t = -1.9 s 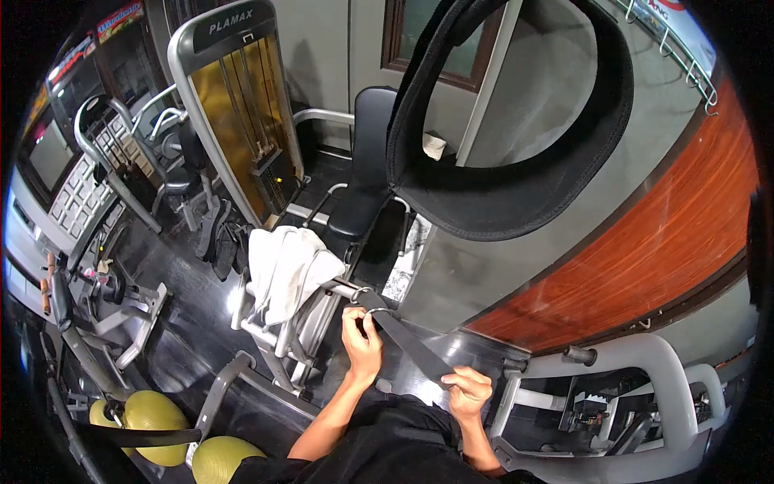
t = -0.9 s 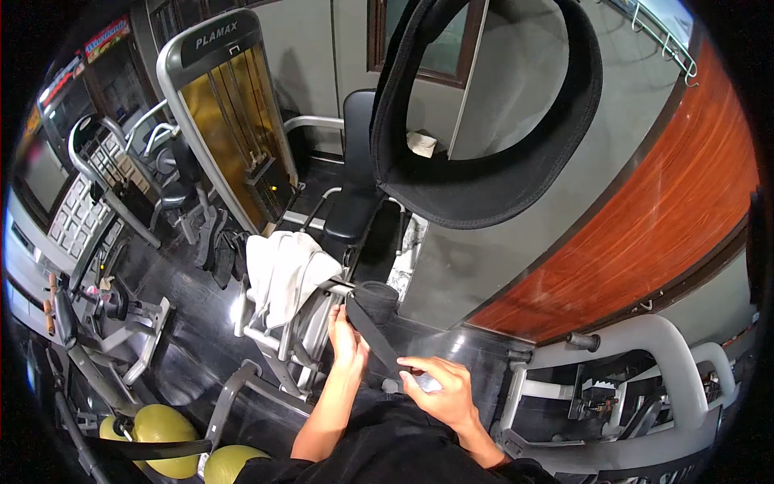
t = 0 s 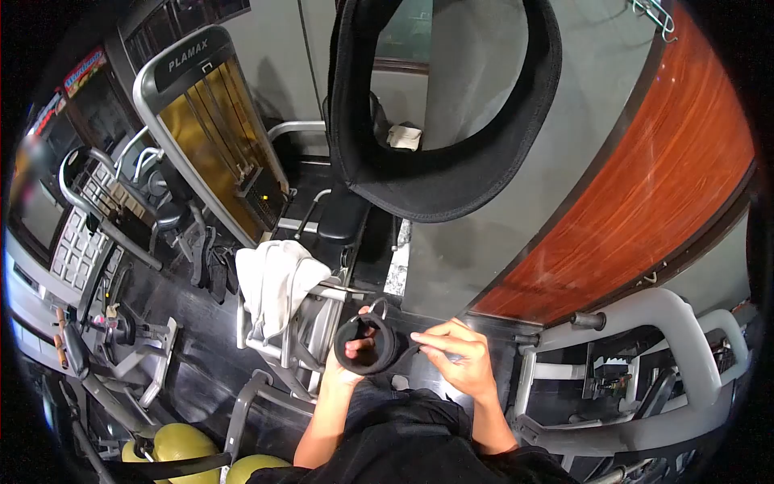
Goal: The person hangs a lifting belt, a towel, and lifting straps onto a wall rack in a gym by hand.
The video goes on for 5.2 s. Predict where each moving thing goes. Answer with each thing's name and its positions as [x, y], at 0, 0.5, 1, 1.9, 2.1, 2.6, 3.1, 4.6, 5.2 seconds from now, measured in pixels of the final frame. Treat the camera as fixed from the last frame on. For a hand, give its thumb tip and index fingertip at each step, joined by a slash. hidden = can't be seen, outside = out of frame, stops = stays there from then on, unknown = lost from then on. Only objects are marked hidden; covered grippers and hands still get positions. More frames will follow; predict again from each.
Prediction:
black padded cuff strap with metal rings: [368, 342] [376, 361] [402, 343] [441, 275] [470, 227] [625, 30] outside outside outside
left hand: [353, 320]/[357, 310] [368, 322]/[376, 322] [385, 317]/[383, 312] [421, 226]/[418, 215] [452, 148]/[444, 142] outside outside outside [265, 220]/[277, 212]
right hand: [424, 349]/[418, 335] [405, 365]/[395, 335] [417, 321]/[414, 313] [476, 236]/[477, 219] [515, 159]/[510, 145] unknown

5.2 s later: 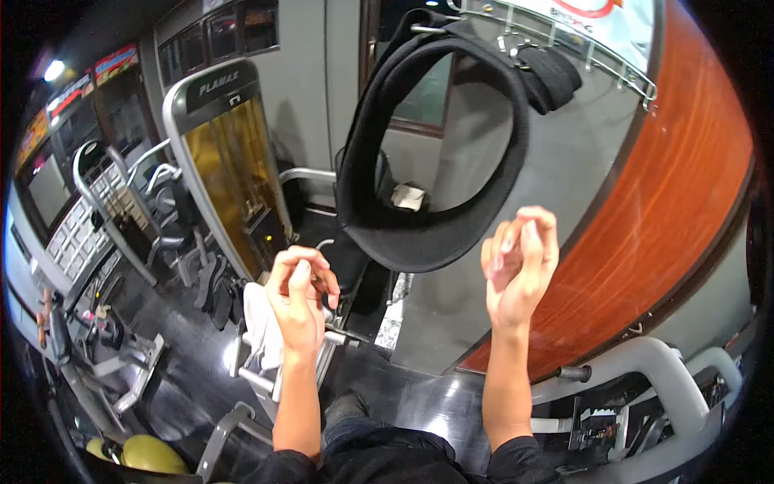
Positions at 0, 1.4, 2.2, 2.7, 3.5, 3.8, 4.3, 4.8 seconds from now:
white towel with gray trim: [260, 321] [278, 314] [321, 304] [361, 318] [387, 327] [419, 305] [460, 229] [466, 205]
left hand: [302, 262]/[312, 257] [277, 360]/[275, 357] [285, 335]/[277, 315] [275, 337]/[275, 323] [361, 354]/[352, 334] [338, 288]/[338, 283] [354, 135]/[351, 136] [347, 107]/[333, 113]
right hand: [531, 223]/[520, 210] [286, 362]/[274, 350] [343, 279]/[340, 277] [383, 270]/[382, 269] [395, 278]/[394, 270] [495, 234]/[490, 224] [600, 177]/[593, 198] [615, 172]/[611, 189]

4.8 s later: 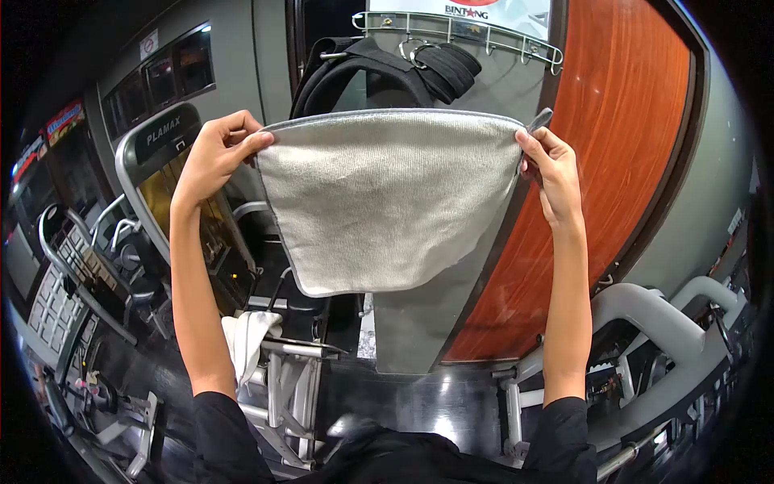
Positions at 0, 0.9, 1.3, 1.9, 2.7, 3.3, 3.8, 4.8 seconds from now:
white towel with gray trim: [385, 197] [512, 219] [484, 188] [461, 153] [444, 166] [457, 164] stops
white towel with gray trim: [247, 336] [247, 336] [247, 336] [247, 336] [247, 336] [247, 336] [247, 336] [226, 333]
left hand: [271, 137]/[262, 144] [423, 133]/[431, 120] [504, 76]/[495, 75] [452, 33]/[429, 34] [433, 48]/[430, 47] [371, 157]/[378, 164] [276, 342]/[282, 342] [251, 370]/[232, 353]
right hand: [519, 135]/[521, 151] [519, 102]/[515, 98] [510, 88]/[504, 86] [467, 39]/[461, 40] [463, 58]/[458, 58] [490, 129]/[476, 132] [327, 327]/[321, 333] [251, 334]/[246, 326]

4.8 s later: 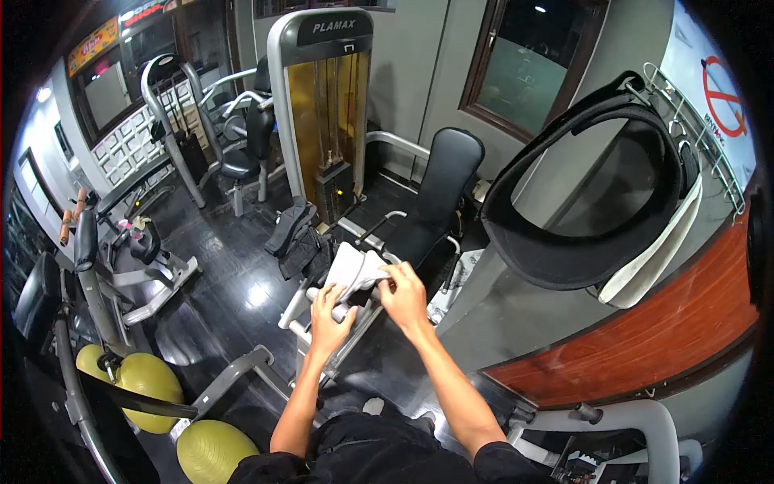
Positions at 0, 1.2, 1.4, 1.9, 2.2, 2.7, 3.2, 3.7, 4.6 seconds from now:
white towel with gray trim: [358, 269] [431, 287] [459, 309] [479, 326] [466, 328] [495, 350] [598, 295] [621, 266] [651, 326]
left hand: [355, 312]/[343, 286] [374, 299]/[353, 271] [366, 301]/[348, 271] [364, 302]/[345, 274] [374, 302]/[354, 271] [450, 335]/[444, 329] [558, 199]/[550, 195] [588, 137]/[588, 130] [619, 231]/[607, 204]
right hand: [382, 281]/[381, 270] [456, 288]/[450, 280] [502, 288]/[491, 282] [512, 297]/[501, 292] [495, 297]/[493, 288] [555, 312]/[550, 314] [685, 299]/[679, 295] [705, 286]/[696, 285] [740, 292]/[732, 280]

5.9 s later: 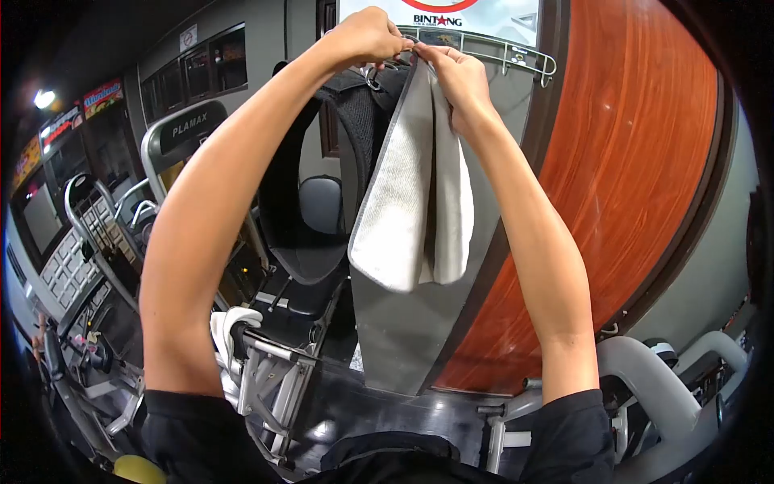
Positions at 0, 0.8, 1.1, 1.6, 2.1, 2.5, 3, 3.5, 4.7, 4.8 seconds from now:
white towel with gray trim: [230, 339] [230, 339] [230, 339] [230, 339] [230, 339] [221, 328] [234, 290] [250, 291] [304, 317] [312, 304]
left hand: [404, 47]/[396, 56] [403, 68]/[389, 63] [351, 77]/[348, 76] [255, 323]/[258, 323] [235, 369]/[217, 359] [207, 352]/[213, 346] [246, 345]/[233, 329] [247, 344]/[230, 330] [255, 284]/[252, 279] [254, 260]/[254, 261]
right hand: [418, 47]/[413, 52] [422, 74]/[424, 74] [435, 109]/[434, 102] [321, 301]/[319, 297] [231, 346]/[225, 333] [221, 344]/[215, 333] [240, 293]/[244, 300] [252, 279]/[259, 288] [376, 286]/[377, 281] [388, 278]/[389, 270]

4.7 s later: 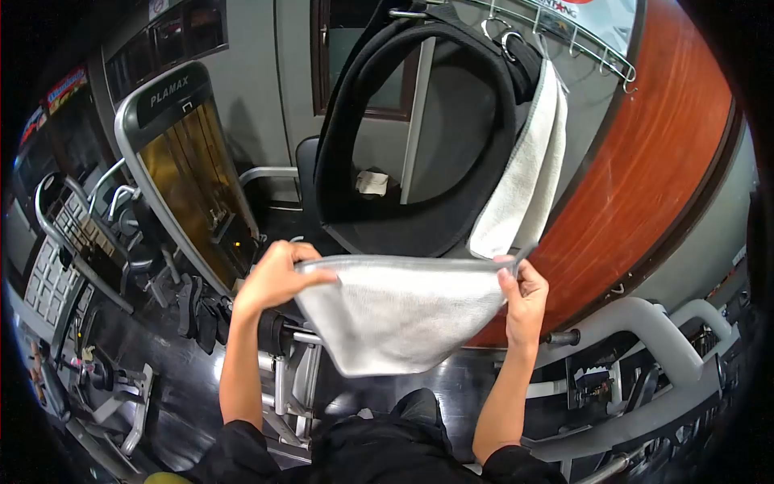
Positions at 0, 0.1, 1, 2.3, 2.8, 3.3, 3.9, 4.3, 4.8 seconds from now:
white towel with gray trim: [405, 310] [419, 295] [423, 205] [428, 242] [494, 277] [477, 262] [551, 187] [538, 179] [539, 184]
left hand: [334, 279]/[320, 272] [332, 250]/[324, 249] [295, 119]/[302, 110] [287, 192]/[292, 186] [506, 151]/[500, 137] [564, 126]/[548, 113] [549, 24]/[532, 29] [524, 28]/[509, 32] [530, 39]/[518, 30]
right hand: [502, 269]/[495, 263] [518, 262]/[511, 252] [563, 171]/[561, 166] [551, 146]/[542, 168] [506, 169]/[509, 165] [570, 136]/[561, 137] [558, 35]/[551, 37] [540, 34]/[537, 37] [539, 51]/[541, 49]

